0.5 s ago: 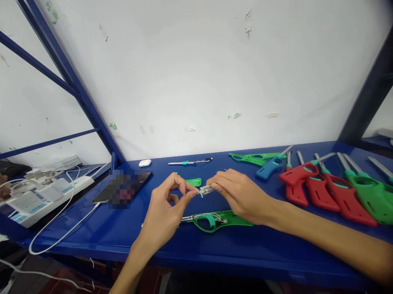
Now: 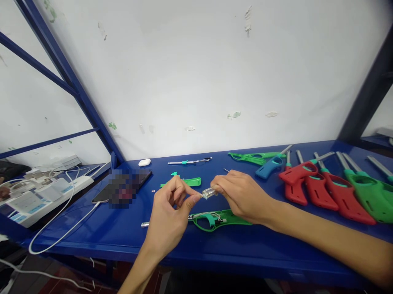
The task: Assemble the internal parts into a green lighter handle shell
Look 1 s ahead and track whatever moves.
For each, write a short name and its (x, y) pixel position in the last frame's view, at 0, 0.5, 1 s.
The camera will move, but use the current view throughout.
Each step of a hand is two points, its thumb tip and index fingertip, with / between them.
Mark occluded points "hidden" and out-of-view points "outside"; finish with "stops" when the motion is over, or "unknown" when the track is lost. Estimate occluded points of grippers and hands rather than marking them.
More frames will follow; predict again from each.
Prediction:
clear lighter fuel tank: (211, 192) (212, 193) (223, 178)
left hand: (199, 192)/(177, 202) (200, 194)/(179, 206) (202, 198)/(206, 198)
right hand: (212, 192)/(216, 195) (211, 193)/(215, 195) (223, 168)/(237, 190)

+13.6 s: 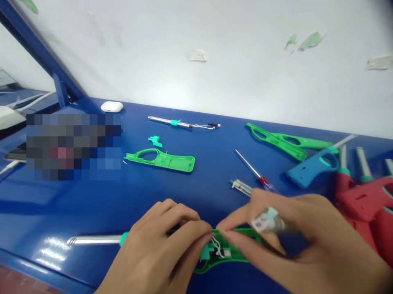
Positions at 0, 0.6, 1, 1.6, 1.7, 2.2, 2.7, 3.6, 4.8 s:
clear lighter fuel tank: hidden (243, 235) (238, 232) (238, 233) (237, 232) (235, 234) (236, 235) (238, 231) (245, 226)
green lighter shell with metal nozzle and wiring: (208, 249) (202, 243) (202, 243) (204, 248) stops
left hand: (200, 227)/(211, 236) (192, 223)/(209, 225) (192, 223)/(212, 223) (189, 235)/(210, 232) (189, 236)/(210, 232) (188, 237)/(211, 234) (191, 239)/(211, 234) (194, 236)/(214, 235) (183, 241)/(213, 229)

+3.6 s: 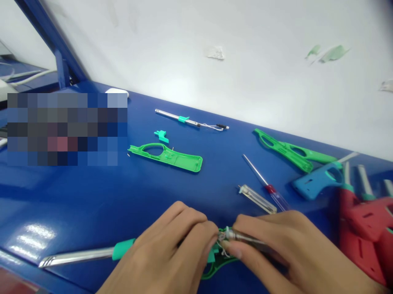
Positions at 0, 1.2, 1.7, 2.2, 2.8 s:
clear lighter fuel tank: (247, 239) (256, 235) (250, 231) (246, 232) (245, 242)
green lighter shell with metal nozzle and wiring: (211, 256) (211, 258) (213, 261) (220, 258) (213, 238)
left hand: (201, 241)/(221, 241) (189, 245)/(221, 235) (195, 248)/(217, 236) (201, 246)/(221, 242) (205, 239)/(225, 249)
right hand: (228, 236)/(232, 259) (230, 232)/(244, 239) (235, 234)/(227, 240) (244, 238)/(227, 228) (248, 238)/(230, 234)

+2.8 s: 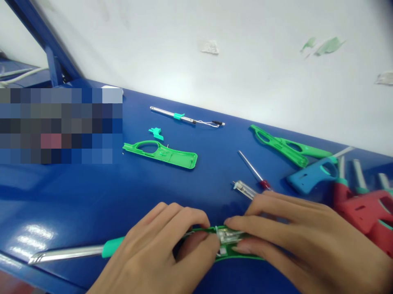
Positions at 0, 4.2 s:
green lighter shell with metal nozzle and wiring: (206, 234) (190, 241)
left hand: (198, 234)/(219, 244) (170, 279)/(196, 244)
right hand: (241, 232)/(223, 229) (244, 208)/(214, 196)

